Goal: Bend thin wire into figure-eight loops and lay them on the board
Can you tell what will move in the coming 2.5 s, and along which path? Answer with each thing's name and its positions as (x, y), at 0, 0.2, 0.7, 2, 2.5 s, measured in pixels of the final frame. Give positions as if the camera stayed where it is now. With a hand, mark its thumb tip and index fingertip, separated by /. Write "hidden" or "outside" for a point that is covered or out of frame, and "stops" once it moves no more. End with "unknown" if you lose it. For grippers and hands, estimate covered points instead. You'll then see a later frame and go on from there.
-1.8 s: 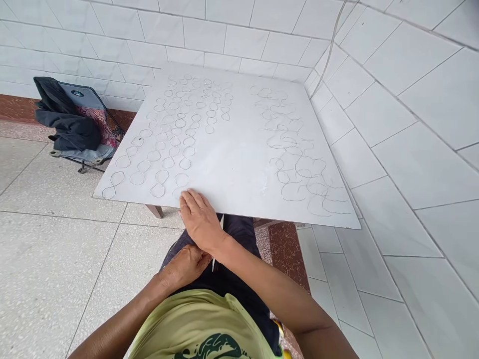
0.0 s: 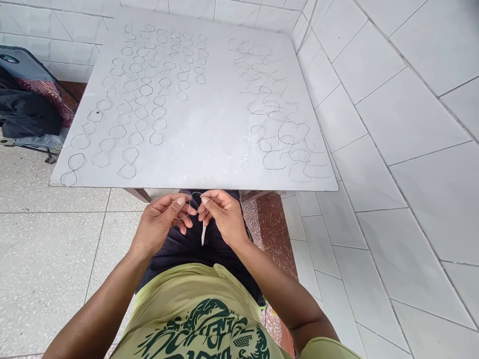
thin figure-eight wire loop: (194, 202) (192, 212) (192, 205) (187, 205) (188, 203)
left hand: (185, 201)/(191, 199) (193, 222)/(200, 201) (193, 213)/(192, 221) (188, 209)/(189, 223) (188, 203)/(196, 205)
right hand: (203, 198)/(203, 199) (201, 199)/(201, 202) (203, 204)/(199, 212) (208, 201)/(203, 210) (200, 212)/(202, 220)

